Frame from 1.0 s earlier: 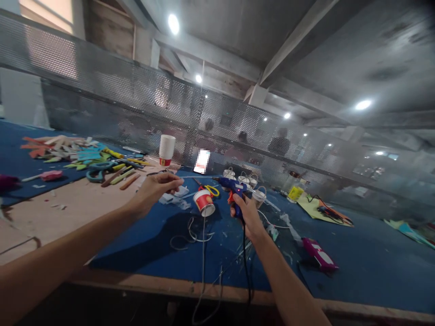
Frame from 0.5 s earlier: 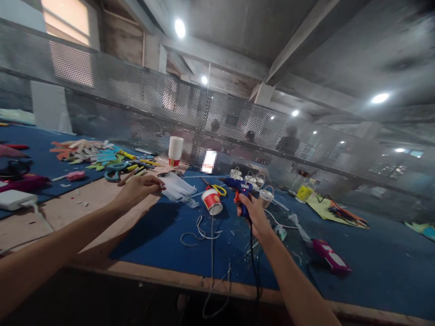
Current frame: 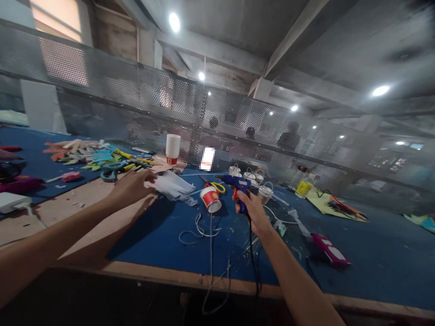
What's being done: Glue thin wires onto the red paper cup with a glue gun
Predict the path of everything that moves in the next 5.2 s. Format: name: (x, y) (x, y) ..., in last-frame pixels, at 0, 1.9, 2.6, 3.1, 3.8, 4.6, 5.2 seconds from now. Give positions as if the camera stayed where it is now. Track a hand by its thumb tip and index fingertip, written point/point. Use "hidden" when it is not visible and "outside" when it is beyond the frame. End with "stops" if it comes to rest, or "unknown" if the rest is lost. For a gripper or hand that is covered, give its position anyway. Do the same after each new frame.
blue glue gun: (239, 184) (239, 194) (234, 198) stops
red and white paper cup: (211, 199) (204, 184) stops
long translucent glue stick: hidden (302, 240) (307, 249) stops
left hand: (157, 188)/(156, 182) (205, 186)/(206, 185) (206, 185)/(206, 184) (207, 186)/(207, 185) stops
right hand: (238, 191)/(236, 195) (231, 200)/(231, 201) (228, 204)/(230, 203) (228, 204)/(232, 205) (228, 203)/(232, 204) (229, 202)/(232, 202) (230, 200)/(234, 198)

